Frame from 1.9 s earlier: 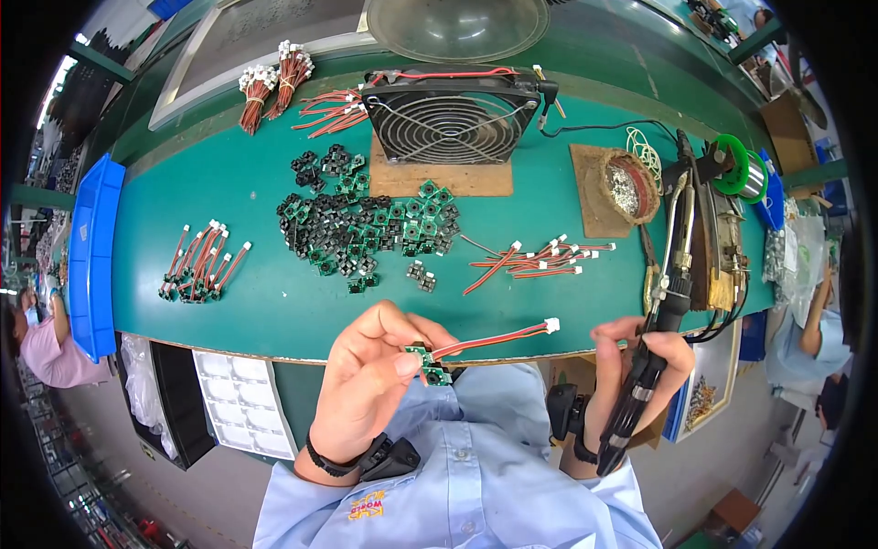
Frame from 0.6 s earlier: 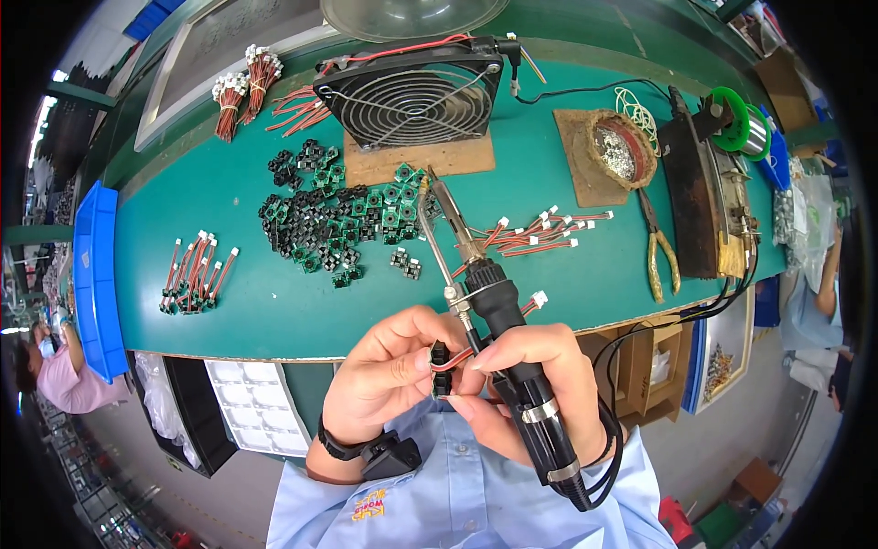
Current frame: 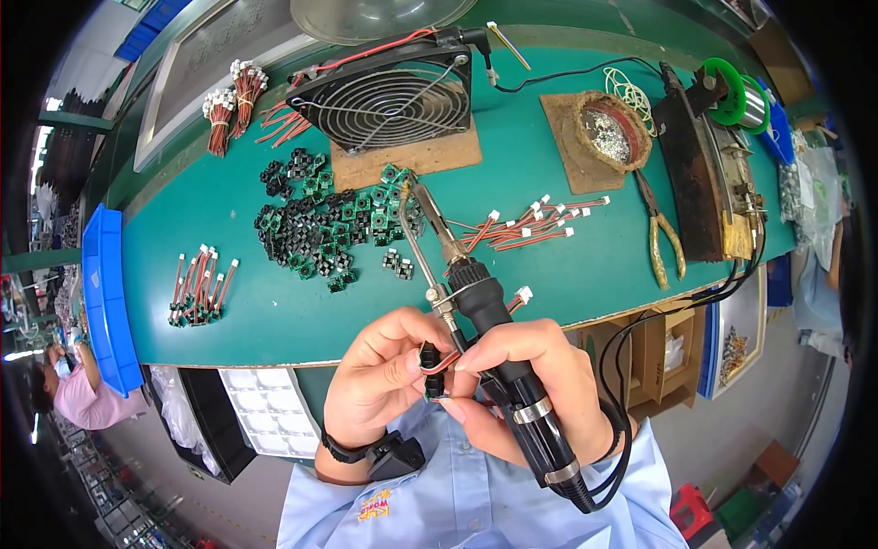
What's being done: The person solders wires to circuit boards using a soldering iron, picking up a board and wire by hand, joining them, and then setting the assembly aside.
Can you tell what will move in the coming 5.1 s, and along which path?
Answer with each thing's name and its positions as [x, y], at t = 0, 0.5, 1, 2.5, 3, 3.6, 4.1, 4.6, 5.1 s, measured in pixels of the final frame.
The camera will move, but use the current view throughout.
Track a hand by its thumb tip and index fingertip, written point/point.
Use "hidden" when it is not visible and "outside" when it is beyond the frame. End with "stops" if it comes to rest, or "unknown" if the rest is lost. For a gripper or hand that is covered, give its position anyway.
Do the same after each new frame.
black soldering iron: [494, 327] [492, 322] [492, 318] [525, 288] [568, 264] [532, 381] [528, 376] [528, 372] [524, 380]
green circuit boards with two leads: [432, 371] [434, 368] [437, 366] [443, 352] [436, 332] [402, 278] stops
left hand: [410, 353]/[437, 345] [413, 352]/[436, 340] [416, 351]/[439, 339] [427, 349]/[440, 328] [420, 322]/[437, 320] [394, 282]/[395, 281] unknown
right hand: [449, 403]/[476, 352] [451, 399]/[478, 349] [453, 398]/[478, 345] [480, 366]/[506, 316] [511, 332]/[541, 289] [518, 416]/[534, 372] [514, 409]/[519, 373] [514, 412]/[526, 368] [513, 413]/[521, 378]

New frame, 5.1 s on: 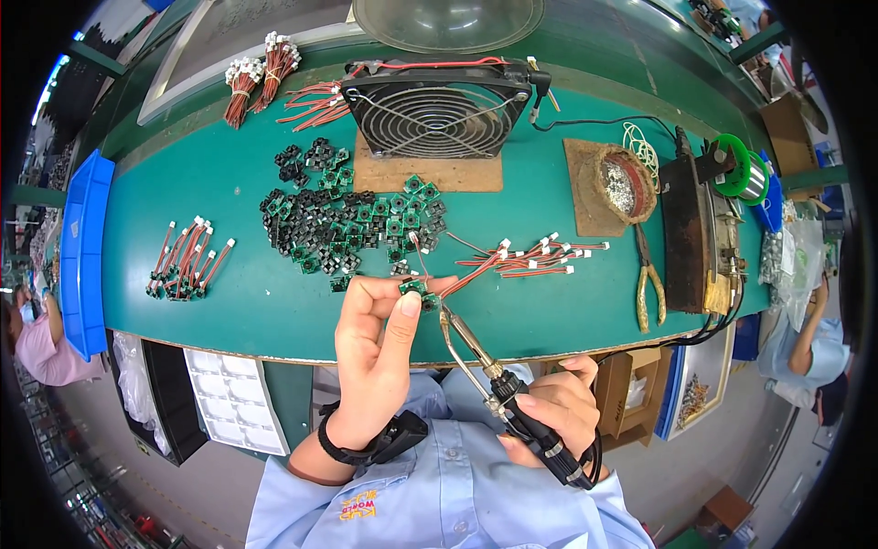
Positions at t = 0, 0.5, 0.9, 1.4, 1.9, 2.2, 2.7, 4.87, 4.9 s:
black soldering iron: [514, 401] [620, 351] [639, 376] [567, 436] [567, 433] [596, 409] [635, 312] [534, 323] [535, 324]
green circuit boards with two leads: [418, 294] [418, 303] [438, 343] [451, 355] [453, 352] [450, 350] [442, 363] [205, 286] [205, 286]
left hand: [414, 298]/[412, 293] [406, 301]/[410, 301] [425, 334]/[426, 334] [439, 353]/[430, 348] [442, 350]/[429, 351] [440, 347]/[436, 343] [431, 351]/[443, 350] [454, 384]/[461, 374] [455, 388]/[460, 377]
right hand: [498, 431]/[515, 398] [594, 373]/[629, 340] [631, 400]/[655, 353] [558, 480]/[575, 436] [558, 477]/[573, 434] [586, 442]/[613, 398] [608, 310]/[644, 279] [490, 390]/[506, 359] [490, 392]/[510, 360]

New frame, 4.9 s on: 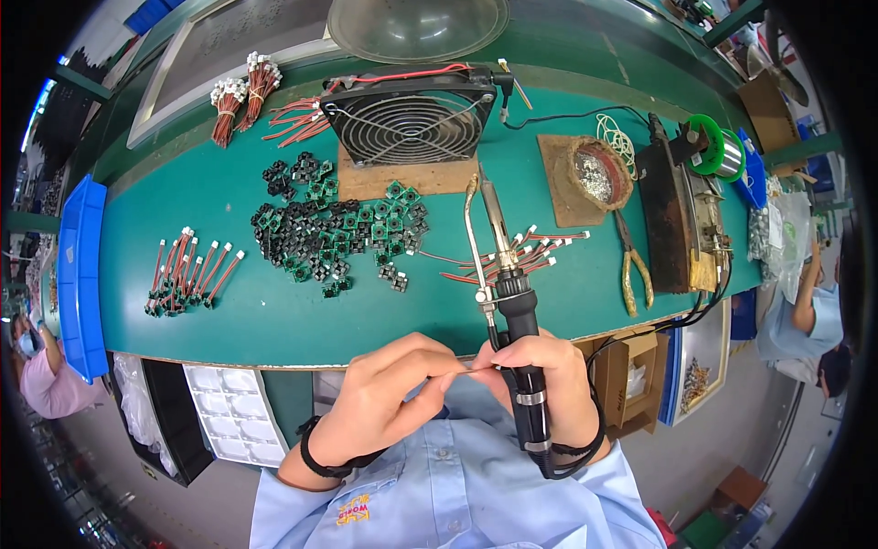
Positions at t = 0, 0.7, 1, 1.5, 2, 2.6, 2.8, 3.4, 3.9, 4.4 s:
black soldering iron: [519, 313] [522, 332] [534, 320] [563, 300] [545, 304] [527, 312] [522, 313] [520, 313] [519, 311] [513, 307]
small green circuit board: [331, 290] [331, 290] [331, 290] [331, 290] [451, 374] [458, 387] stops
red-black wire with white connector: [469, 368] [488, 388] [488, 379] [520, 345] [515, 362] [500, 381] [497, 381] stops
left hand: [446, 382]/[451, 370] [470, 391]/[473, 383] [467, 391]/[477, 384] [328, 304]/[322, 296] [436, 371]/[438, 346] [440, 380]/[457, 360] [438, 380]/[456, 357] [438, 382]/[459, 354] [438, 382]/[457, 354] [437, 382]/[447, 352]
right hand: [481, 384]/[496, 349] [499, 392]/[504, 371] [492, 387]/[516, 363] [508, 351]/[553, 312] [495, 370]/[543, 315] [465, 391]/[521, 339] [463, 393]/[517, 342] [460, 393]/[511, 342] [462, 388]/[514, 345] [466, 389]/[498, 331]

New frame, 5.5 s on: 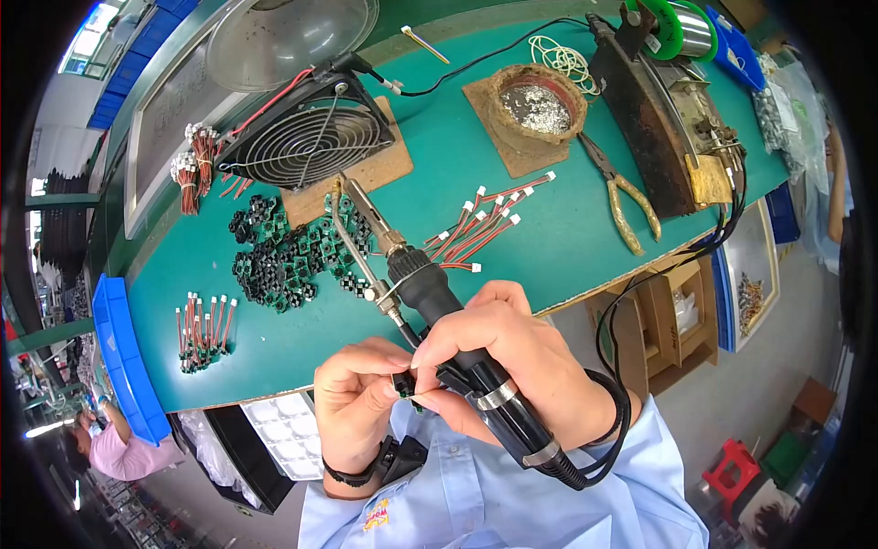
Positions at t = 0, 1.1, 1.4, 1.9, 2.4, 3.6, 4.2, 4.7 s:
black soldering iron: [436, 305] [426, 310] [423, 309] [423, 307] [426, 302] [480, 324] [458, 343] [446, 349]
small green circuit board: [406, 387] [409, 389] [405, 389] [403, 388] [406, 388] [392, 360] [375, 411] [383, 412]
left hand: [391, 390]/[388, 365] [395, 392]/[392, 370] [390, 388]/[389, 370] [389, 388]/[388, 368] [389, 390]/[388, 370] [391, 361]/[385, 346] [401, 426]/[404, 411] [402, 430]/[407, 414]
right hand: [436, 393]/[423, 358] [437, 398]/[416, 365] [432, 394]/[415, 362] [435, 397]/[414, 360] [436, 392]/[419, 357] [435, 419]/[460, 403] [444, 415]/[422, 419] [449, 414]/[418, 417]

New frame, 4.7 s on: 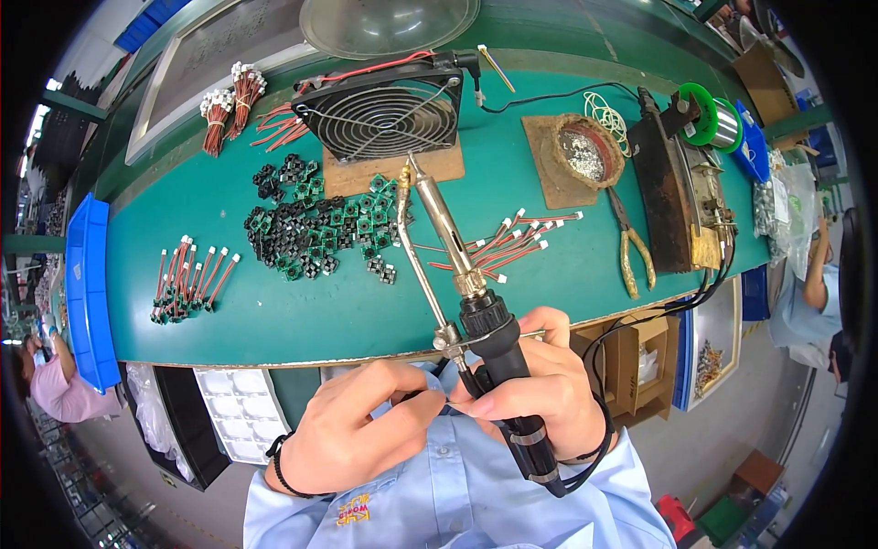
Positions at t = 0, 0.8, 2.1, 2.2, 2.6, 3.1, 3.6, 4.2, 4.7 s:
black soldering iron: [494, 340] [519, 292] [500, 299] [499, 300] [498, 296] [497, 294] [494, 293] [497, 292] [544, 268]
small green circuit board: [406, 397] [411, 373] [437, 372] [436, 373] [436, 370] [437, 368] [436, 369] [439, 373] [437, 360]
red-black wire with white connector: [454, 405] [494, 371] [475, 376] [476, 377] [478, 373] [480, 373] [479, 371] [473, 369] [480, 337]
left hand: [414, 419]/[434, 400] [416, 382]/[423, 342] [421, 374]/[449, 333] [422, 375]/[447, 333] [421, 375]/[445, 331] [425, 373]/[446, 330] [424, 373]/[442, 332] [425, 376]/[436, 346] [435, 357]/[427, 341]
right hand: [476, 404]/[467, 398] [470, 383]/[518, 332] [459, 376]/[485, 345] [459, 377]/[485, 345] [456, 375]/[487, 338] [455, 374]/[496, 335] [455, 374]/[491, 330] [466, 371]/[485, 332] [489, 331]/[528, 289]

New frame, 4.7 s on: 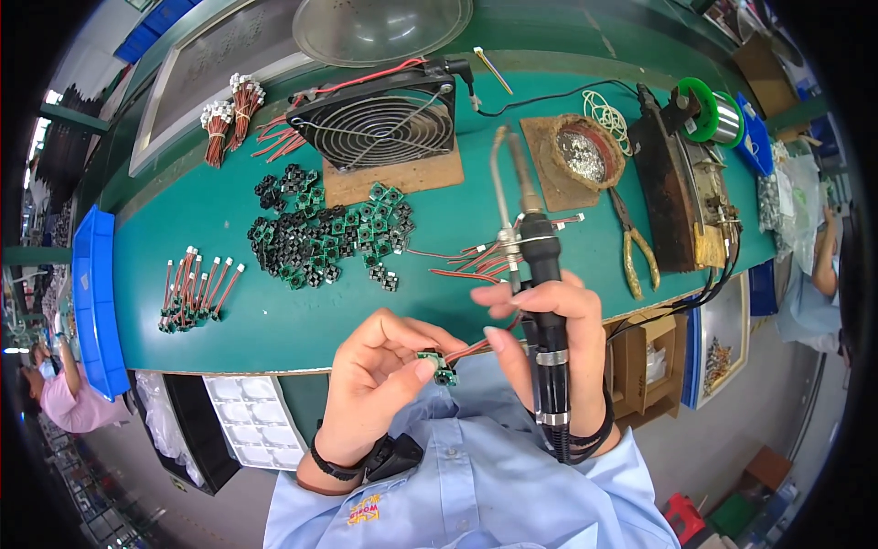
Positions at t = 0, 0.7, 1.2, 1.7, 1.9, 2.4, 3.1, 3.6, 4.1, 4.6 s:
black soldering iron: [543, 274] [513, 385] [513, 381] [513, 381] [510, 384] [509, 391] [610, 285] [546, 405] [538, 406] [616, 282]
small green circuit board: [438, 368] [412, 304] [415, 303] [415, 305] [413, 304] [411, 302] [416, 326] [426, 341] [429, 342] [426, 349]
red-black wire with white connector: [480, 344] [446, 274] [450, 274] [450, 275] [448, 276] [446, 273] [461, 296] [462, 323] [464, 327] [470, 338]
left hand: [435, 365]/[427, 350] [410, 306]/[401, 301] [415, 307]/[407, 302] [415, 306]/[407, 302] [412, 305]/[407, 302] [414, 307]/[403, 299] [405, 320]/[403, 313] [425, 336]/[424, 326] stops
right hand: [490, 338]/[527, 297] [506, 418]/[517, 380] [505, 417]/[516, 378] [504, 418]/[515, 380] [502, 416]/[510, 382] [499, 419]/[507, 387] [591, 290]/[626, 257] [543, 451]/[550, 406] [533, 447]/[537, 408] [602, 289]/[627, 257]

